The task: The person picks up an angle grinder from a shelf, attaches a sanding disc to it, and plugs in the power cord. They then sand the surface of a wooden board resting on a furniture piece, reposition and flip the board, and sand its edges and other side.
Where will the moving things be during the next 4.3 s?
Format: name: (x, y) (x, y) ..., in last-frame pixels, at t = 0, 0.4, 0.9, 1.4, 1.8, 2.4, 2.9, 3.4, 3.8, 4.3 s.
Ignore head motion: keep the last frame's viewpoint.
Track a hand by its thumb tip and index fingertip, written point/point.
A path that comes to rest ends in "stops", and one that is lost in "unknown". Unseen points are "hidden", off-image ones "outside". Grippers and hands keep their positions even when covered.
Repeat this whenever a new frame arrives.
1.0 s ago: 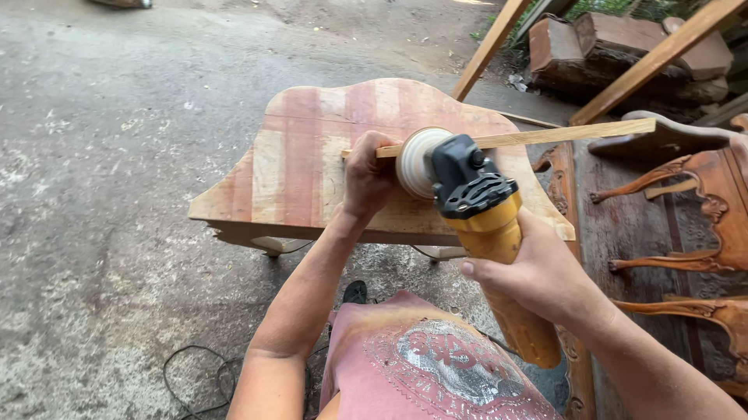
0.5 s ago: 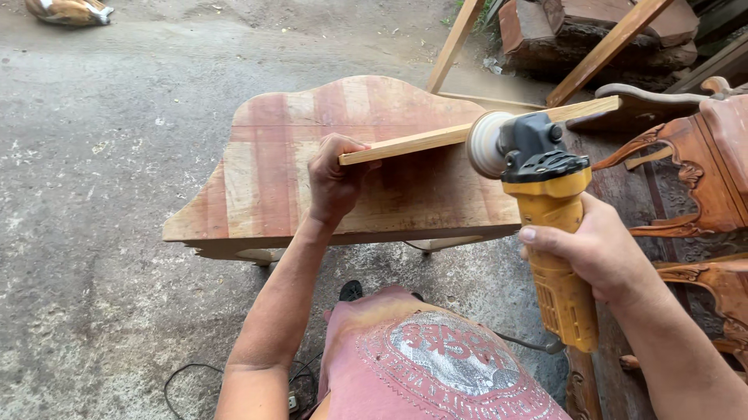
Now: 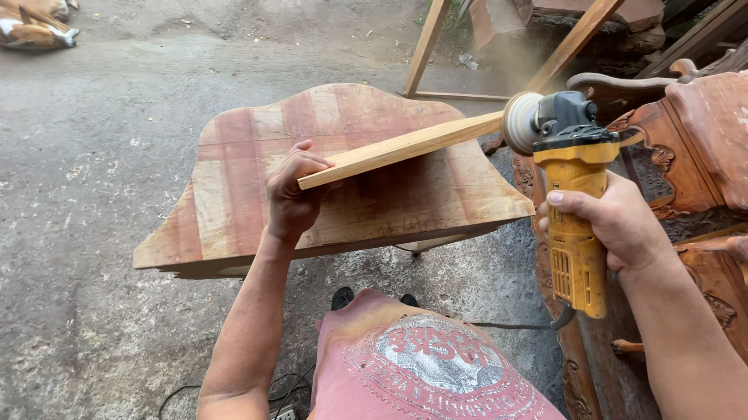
yellow angle grinder with sanding disc: (575, 187) (639, 175) (477, 195) (390, 201) (481, 199) (587, 181) (609, 175) (385, 198) (516, 192) (642, 285)
light rectangular wooden board: (427, 140) (431, 135) (426, 128) (433, 123) (425, 128) (424, 123) (420, 124) (431, 121) (424, 120) (384, 179)
left hand: (341, 175)/(326, 175) (336, 168)/(319, 165) (331, 151)/(315, 149) (334, 152)/(314, 146) (328, 150)/(313, 152) (326, 153)/(310, 154) (327, 151)/(311, 150) (335, 158)/(312, 140) (326, 144)/(311, 140) (318, 171)/(276, 156)
right hand: (553, 196)/(552, 181) (618, 175)/(616, 168) (458, 231)/(464, 197) (375, 244)/(384, 192) (458, 226)/(466, 194) (566, 187)/(565, 175) (583, 189)/(580, 173) (374, 241)/(381, 190) (494, 220)/(501, 191) (622, 294)/(618, 291)

